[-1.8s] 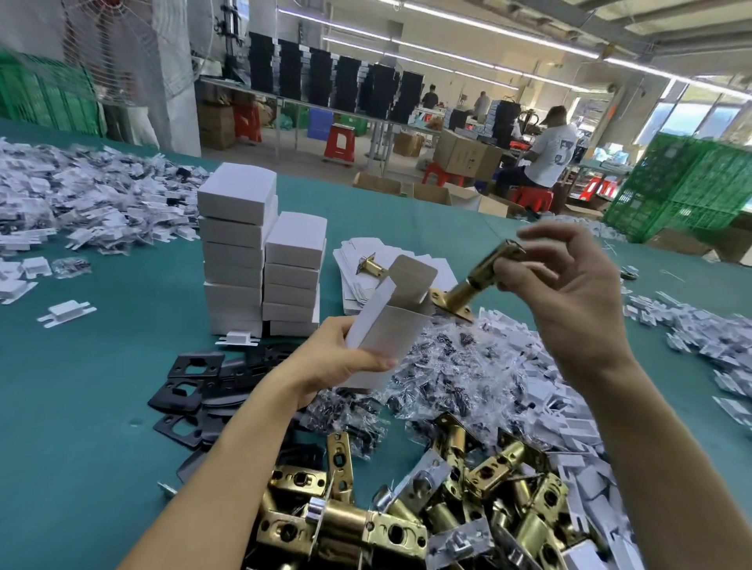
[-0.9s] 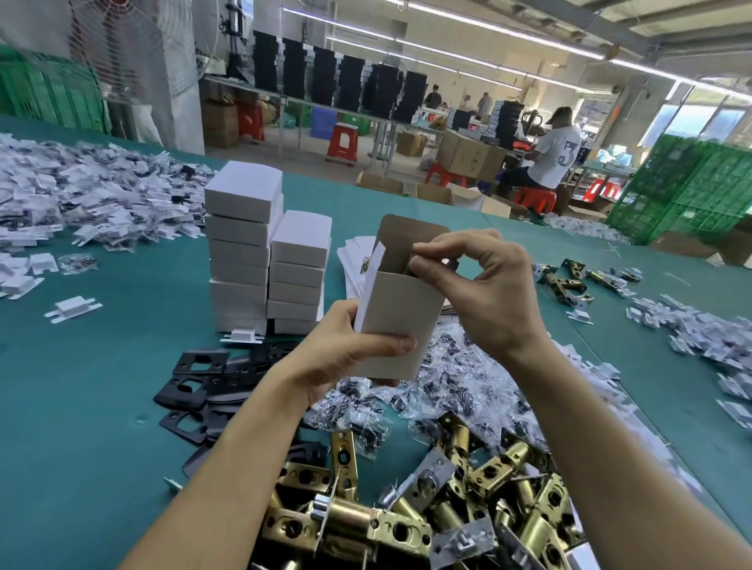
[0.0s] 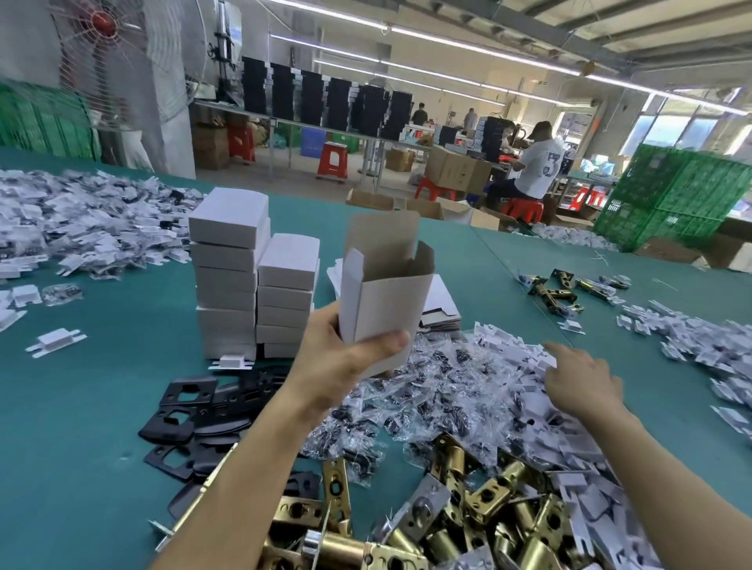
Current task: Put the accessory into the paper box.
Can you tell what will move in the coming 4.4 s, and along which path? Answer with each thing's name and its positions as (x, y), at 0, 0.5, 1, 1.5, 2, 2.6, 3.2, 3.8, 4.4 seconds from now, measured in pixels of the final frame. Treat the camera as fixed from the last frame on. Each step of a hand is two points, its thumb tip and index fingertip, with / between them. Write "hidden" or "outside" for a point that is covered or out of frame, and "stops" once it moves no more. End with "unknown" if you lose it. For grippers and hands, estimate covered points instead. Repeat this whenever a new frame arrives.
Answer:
white paper box: (384, 300) (369, 296) (387, 307) (385, 312) (383, 315) (356, 289) (307, 270) (324, 272) (324, 273)
white plastic accessory: hidden hidden (543, 359) (446, 262) hidden hidden hidden hidden hidden
black strike plate: hidden hidden hidden hidden hidden hidden hidden (288, 422) (333, 374)
left hand: (405, 343)/(399, 315) (412, 349)/(399, 307) (406, 357)/(396, 327) (404, 353)/(398, 327) (402, 348)/(397, 325) (374, 322)/(367, 297) (332, 286)/(319, 283) (346, 294)/(330, 282) (346, 296)/(332, 284)
right hand: (560, 371)/(549, 345) (539, 367)/(559, 387) (560, 366)/(549, 364) (467, 243)/(455, 211) (417, 283)/(417, 275) (431, 290)/(422, 286) (300, 415)/(314, 401) (290, 410)/(294, 397) (352, 363)/(334, 358)

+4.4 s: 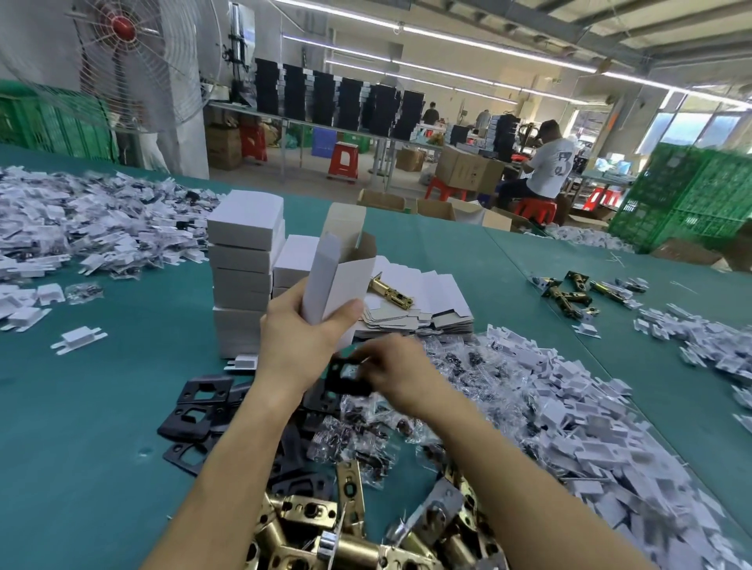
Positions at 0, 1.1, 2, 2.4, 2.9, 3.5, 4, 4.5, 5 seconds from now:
white paper box: (340, 276) (374, 301) (367, 302) (389, 322) (394, 325) (396, 331) (411, 371) (401, 401) (403, 405)
black strike plate: (347, 376) (390, 287) hidden hidden hidden hidden hidden hidden hidden
small clear bag of screws: hidden hidden (475, 395) (430, 285) (400, 293) hidden hidden hidden hidden
left hand: (361, 299)/(347, 287) (401, 340)/(393, 315) (387, 332)/(368, 313) (402, 360)/(392, 337) (407, 360)/(405, 332) (407, 362)/(409, 332) (429, 383)/(412, 330) (420, 381)/(403, 374) (419, 385)/(402, 380)
right hand: (366, 365)/(347, 360) (401, 268)/(387, 274) (476, 415)/(461, 383) (440, 276)/(415, 269) (397, 290)/(412, 285) (434, 306)/(434, 281) (441, 359)/(428, 345) (422, 382)/(416, 377) (438, 346)/(440, 316)

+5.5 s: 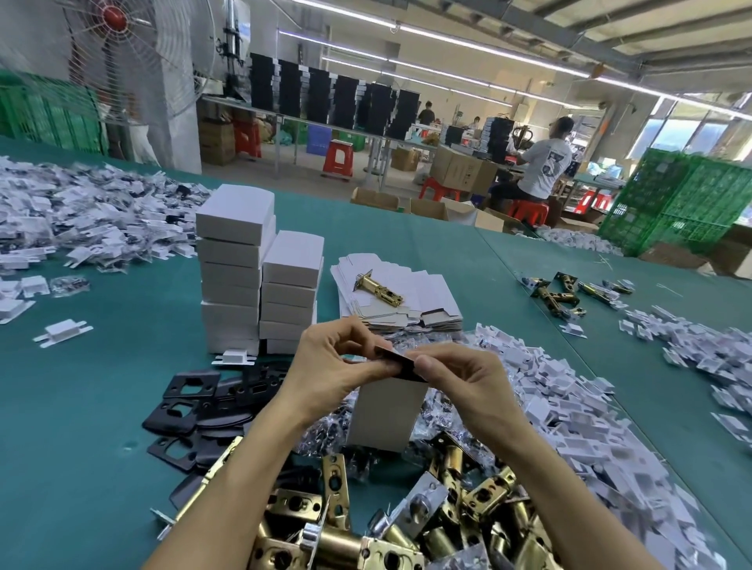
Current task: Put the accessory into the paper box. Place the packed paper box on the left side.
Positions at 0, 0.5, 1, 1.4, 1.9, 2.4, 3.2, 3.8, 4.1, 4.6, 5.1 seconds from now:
white paper box: (388, 403) (386, 404) (386, 402) (384, 403) (386, 408) (386, 409) (387, 407) (371, 300) (310, 250) (292, 240) (294, 236)
left hand: (400, 364)/(373, 358) (400, 371)/(368, 363) (386, 351)/(386, 341) (381, 348)/(382, 340) (387, 367)/(389, 352) (405, 412)/(405, 344) (396, 379)/(390, 358) (370, 297)/(337, 300) (315, 254)/(301, 273) (306, 236)/(305, 267) (339, 293)/(330, 300)
right hand: (419, 364)/(407, 356) (408, 371)/(405, 350) (411, 367)/(410, 357) (411, 369)/(406, 359) (406, 371)/(414, 373) (397, 359)/(405, 363) (408, 400)/(409, 375) (404, 298)/(408, 285) (358, 291)/(383, 253) (388, 358)/(384, 349) (399, 302)/(393, 294)

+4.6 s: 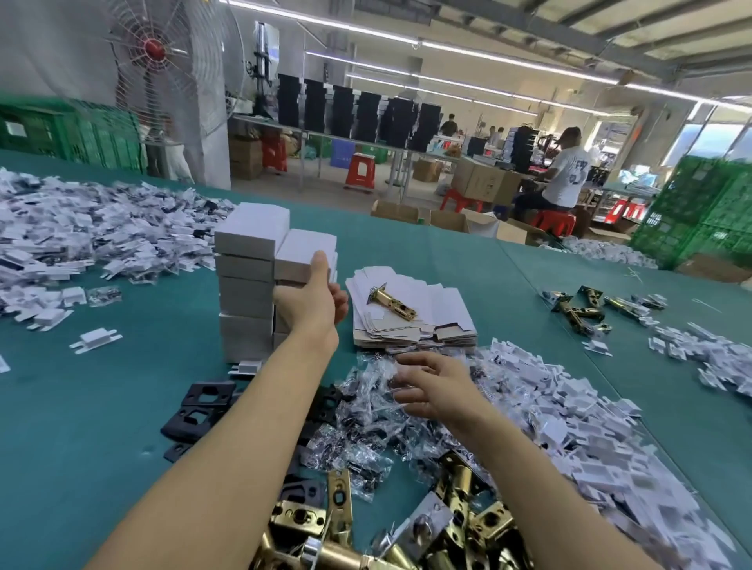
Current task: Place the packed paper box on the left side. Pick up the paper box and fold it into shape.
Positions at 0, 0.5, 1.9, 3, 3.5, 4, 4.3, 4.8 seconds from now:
brass lock cylinder: (392, 303) (385, 301) (431, 288) (437, 297) (414, 284) (395, 297) hidden hidden
white paper box: hidden (394, 289) (394, 289) (397, 288) (389, 271) (381, 268) (411, 270) (426, 298)
left hand: (318, 251)/(318, 281) (350, 307)/(341, 314) (407, 323)/(395, 308) (410, 314)/(411, 307) (393, 283)/(390, 292) (373, 276)/(375, 289) (397, 294)/(396, 294) (441, 339)/(394, 276)
right hand: (397, 373)/(393, 363) (411, 316)/(405, 307) (435, 305)/(429, 292) (437, 317)/(436, 303) (424, 299)/(410, 293) (402, 308)/(392, 307) (412, 296)/(400, 302) (421, 331)/(421, 308)

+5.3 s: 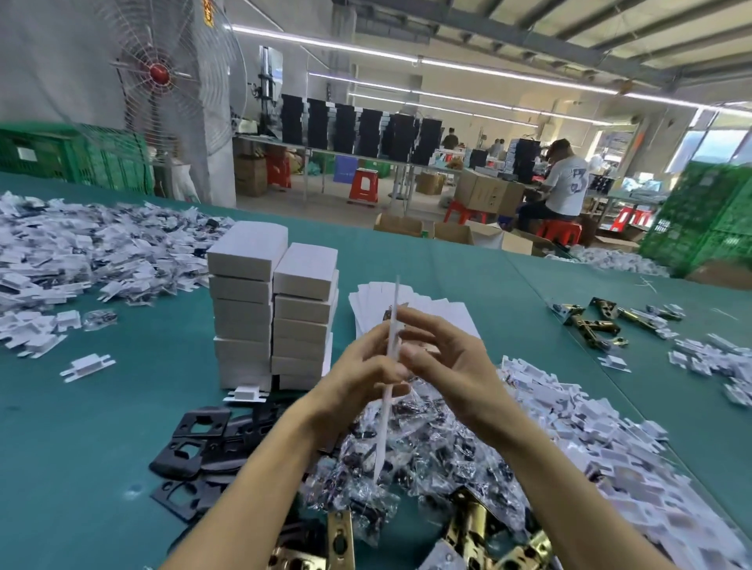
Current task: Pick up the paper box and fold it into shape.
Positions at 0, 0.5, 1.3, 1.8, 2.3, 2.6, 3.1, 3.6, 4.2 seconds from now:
white paper box: (388, 376) (356, 403) (339, 406) (369, 408) (395, 406) (390, 401) (374, 407) (370, 404) (394, 350)
left hand: (410, 373)/(425, 333) (384, 353)/(419, 339) (333, 330)/(392, 351) (359, 316)/(392, 346) (412, 347)/(416, 334) (407, 353)/(391, 291) (388, 344)/(381, 355) (374, 335)/(370, 349) (420, 388)/(373, 305)
right hand: (399, 347)/(392, 306) (356, 383)/(376, 336) (372, 357)/(374, 312) (401, 357)/(396, 333) (421, 333)/(411, 361) (420, 341)/(402, 342) (394, 377)/(403, 373) (396, 364)/(417, 300) (396, 359)/(407, 306)

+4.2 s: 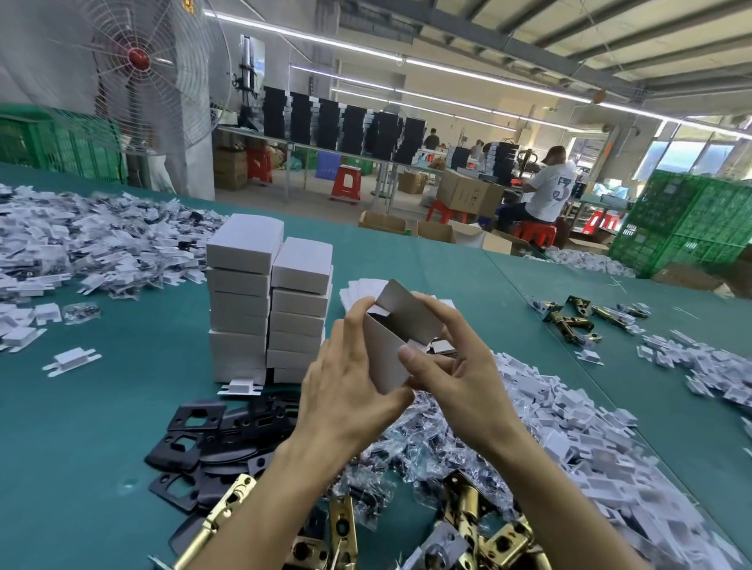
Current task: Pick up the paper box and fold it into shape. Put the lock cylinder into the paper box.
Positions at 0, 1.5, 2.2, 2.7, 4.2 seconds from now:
white paper box: (395, 341) (389, 354) (409, 312) (365, 318) (371, 343)
brass lock cylinder: hidden hidden hidden (467, 503) (452, 350)
left hand: (419, 377)/(375, 298) (429, 374)/(392, 304) (372, 297)/(381, 329) (413, 365)/(341, 269) (391, 373)/(383, 349)
right hand: (398, 349)/(409, 299) (412, 355)/(407, 334) (425, 347)/(446, 299) (434, 451)/(439, 443) (438, 354)/(449, 300)

